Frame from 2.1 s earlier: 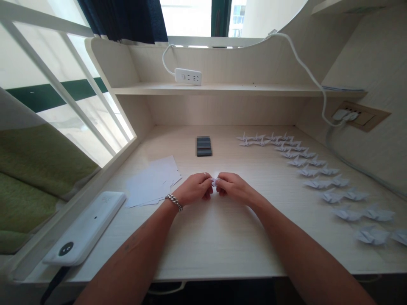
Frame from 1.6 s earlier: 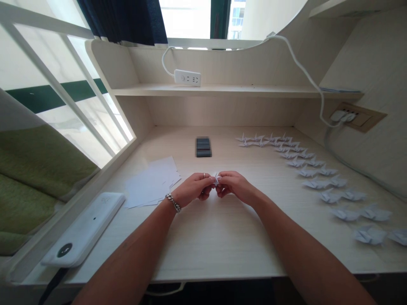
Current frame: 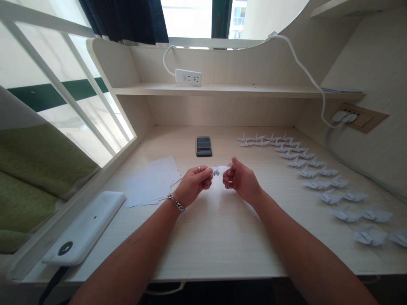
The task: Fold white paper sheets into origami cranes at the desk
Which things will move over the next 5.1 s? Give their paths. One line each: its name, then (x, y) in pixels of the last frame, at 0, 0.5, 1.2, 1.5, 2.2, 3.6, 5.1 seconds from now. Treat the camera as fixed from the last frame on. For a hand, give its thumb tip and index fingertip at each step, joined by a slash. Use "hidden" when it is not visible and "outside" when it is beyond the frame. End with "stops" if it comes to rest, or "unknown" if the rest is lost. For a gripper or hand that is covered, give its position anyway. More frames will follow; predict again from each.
white origami crane: (218, 172) (218, 170) (216, 175) (215, 171) (215, 173) (215, 168) (262, 147)
left hand: (215, 170)/(209, 179) (213, 168)/(209, 177) (216, 169)/(210, 176) (212, 166)/(207, 175) (214, 168)/(207, 178) (212, 167)/(209, 175) (220, 181)/(217, 190)
right hand: (231, 158)/(230, 175) (223, 166)/(224, 172) (217, 171)/(222, 179) (219, 170)/(221, 166) (218, 169)/(221, 179) (216, 172)/(219, 173) (266, 150)/(265, 151)

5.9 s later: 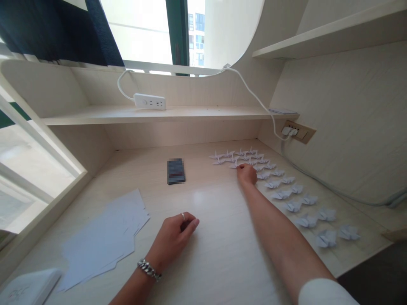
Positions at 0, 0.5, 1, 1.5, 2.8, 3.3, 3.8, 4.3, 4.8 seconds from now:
white square paper sheet: hidden hidden hidden hidden hidden (110, 241) (112, 239) (116, 241) (188, 232)
left hand: (199, 220)/(197, 229) (199, 220)/(197, 229) (198, 220)/(197, 229) (199, 220)/(197, 229) (136, 218)/(138, 212) (112, 249)/(96, 238) (112, 249)/(96, 231) (104, 236)/(103, 243) (177, 225)/(176, 227)
right hand: (239, 167)/(239, 167) (238, 168)/(239, 167) (238, 168)/(240, 166) (239, 167)/(239, 167) (218, 201)/(218, 202) (206, 214)/(206, 216) (205, 215)/(206, 217) (206, 215)/(205, 217) (197, 223)/(200, 228)

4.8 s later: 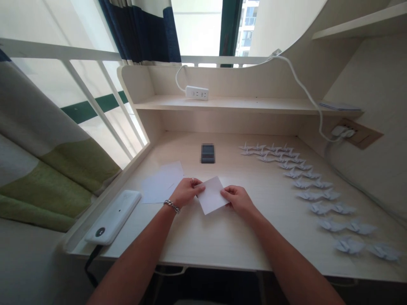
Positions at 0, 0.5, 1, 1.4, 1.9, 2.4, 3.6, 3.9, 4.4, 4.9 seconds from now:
white square paper sheet: (212, 195) (218, 193) (220, 207) (220, 203) stops
left hand: (205, 187)/(204, 189) (207, 209)/(213, 198) (210, 216)/(216, 214) (211, 208)/(213, 210) (211, 199)/(208, 196) (211, 198)/(205, 195) (210, 198)/(204, 198) (210, 198)/(205, 199) stops
right hand: (220, 191)/(221, 196) (226, 194)/(225, 199) (228, 225)/(226, 208) (230, 208)/(226, 206) (228, 200)/(229, 197) (229, 200)/(233, 200) (229, 200)/(232, 203) (229, 200)/(233, 203) (229, 201)/(233, 203) (229, 199)/(230, 199)

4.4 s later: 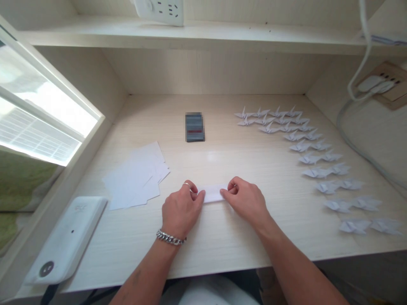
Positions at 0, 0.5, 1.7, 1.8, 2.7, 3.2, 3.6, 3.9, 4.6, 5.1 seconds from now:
white square paper sheet: (212, 195) (213, 194) (210, 197) (209, 197) (210, 197) (210, 197) (210, 197) (216, 196) (220, 200) (205, 176)
left hand: (202, 192)/(196, 194) (201, 191)/(199, 193) (213, 224)/(216, 205) (211, 222)/(215, 204) (194, 225)/(206, 206) (198, 223)/(207, 206) (199, 223)/(204, 206) (207, 208)/(210, 210) (211, 206)/(212, 205) (193, 169)/(191, 170)
right hand: (225, 191)/(230, 193) (225, 190)/(226, 188) (222, 218)/(218, 201) (220, 216)/(215, 203) (205, 223)/(202, 206) (219, 221)/(219, 204) (215, 224)/(212, 206) (217, 219)/(211, 204) (225, 209)/(219, 205) (214, 171)/(217, 173)

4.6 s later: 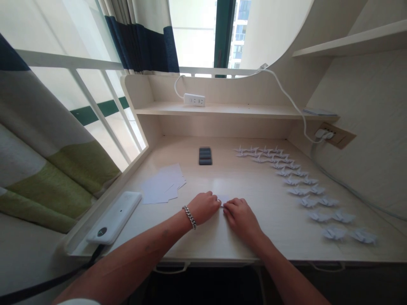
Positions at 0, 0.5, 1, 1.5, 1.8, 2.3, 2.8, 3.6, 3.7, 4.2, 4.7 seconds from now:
white square paper sheet: (222, 202) (212, 182) (211, 180) (209, 187) stops
left hand: (215, 206)/(216, 207) (204, 175)/(203, 177) (208, 176)/(206, 177) (211, 184)/(210, 183) (211, 182)/(210, 181) (213, 183)/(212, 180) (213, 181)/(211, 182) (214, 184)/(213, 183) (213, 183)/(213, 182) (213, 182)/(213, 180) (211, 181)/(213, 179)
right hand: (226, 209)/(222, 207) (218, 177)/(220, 181) (218, 172)/(220, 176) (215, 182)/(214, 182) (213, 182)/(213, 182) (217, 183)/(214, 181) (219, 182)/(217, 179) (215, 184)/(213, 184) (216, 183)/(214, 183) (216, 182)/(214, 180) (216, 183)/(215, 180)

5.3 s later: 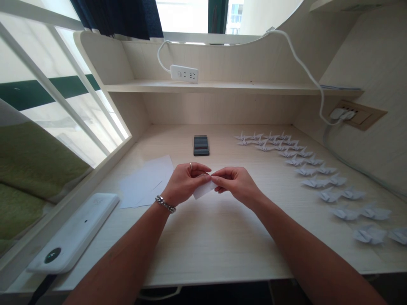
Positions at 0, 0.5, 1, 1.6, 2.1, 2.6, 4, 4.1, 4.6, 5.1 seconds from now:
left hand: (213, 178)/(210, 173) (212, 175)/(208, 167) (212, 176)/(209, 174) (210, 178)/(208, 176) (210, 181)/(210, 178) (213, 180)/(212, 177) (209, 169)/(205, 165) (210, 170)/(207, 165) (212, 176)/(201, 168) (206, 170)/(200, 165)
right hand: (211, 179)/(210, 178) (212, 178)/(213, 173) (213, 178)/(212, 174) (214, 178)/(213, 176) (212, 178)/(211, 180) (212, 181)/(213, 186) (212, 177)/(214, 184) (213, 177)/(215, 184) (213, 182)/(214, 186) (215, 177)/(216, 182)

